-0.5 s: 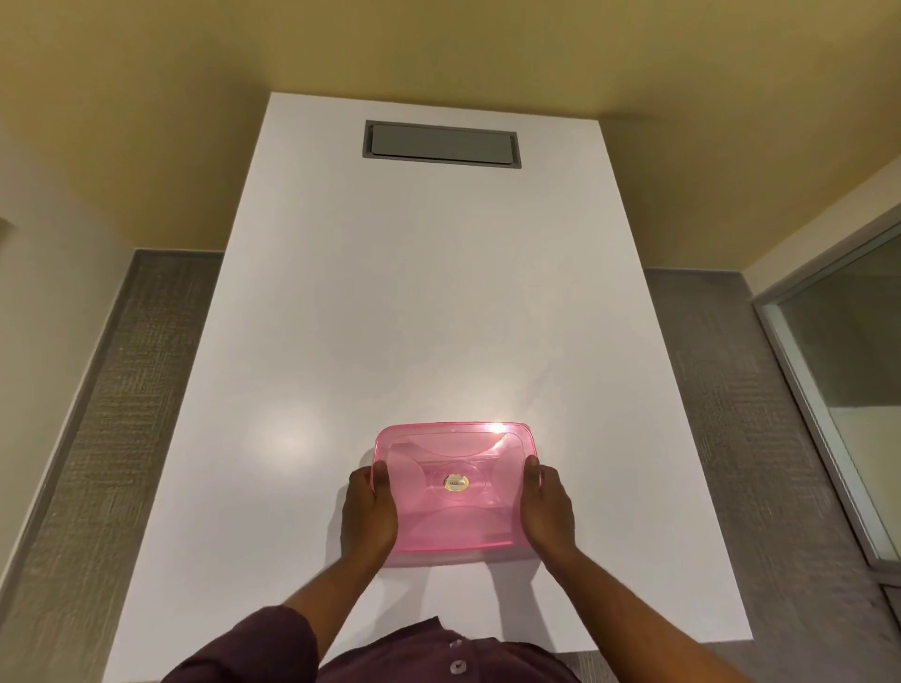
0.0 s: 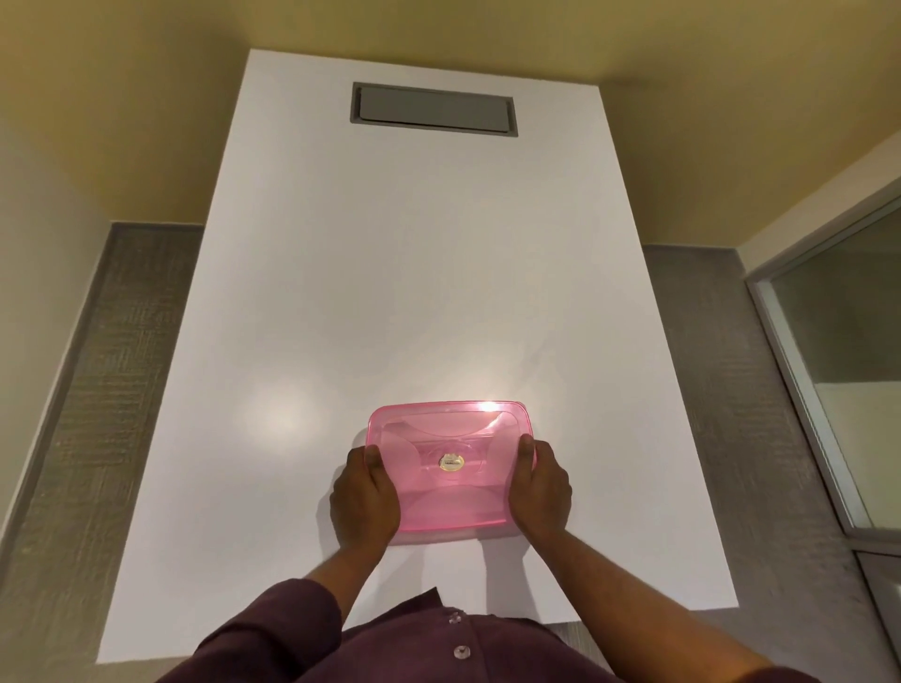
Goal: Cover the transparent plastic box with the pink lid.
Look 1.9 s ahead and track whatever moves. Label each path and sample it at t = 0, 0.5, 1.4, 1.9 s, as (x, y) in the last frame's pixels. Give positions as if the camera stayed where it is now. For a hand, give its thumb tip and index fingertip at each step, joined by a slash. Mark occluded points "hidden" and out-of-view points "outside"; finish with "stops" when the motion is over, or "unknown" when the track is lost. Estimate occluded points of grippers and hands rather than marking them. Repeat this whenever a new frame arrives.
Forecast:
transparent plastic box with pink lid: (450, 468) (451, 434) (449, 259) (448, 253)
left hand: (366, 451)/(373, 458) (366, 411)/(369, 410) (378, 234)/(380, 248) (381, 228)/(386, 252)
right hand: (531, 438)/(525, 453) (532, 407)/(517, 419) (523, 236)/(509, 255) (519, 235)/(510, 253)

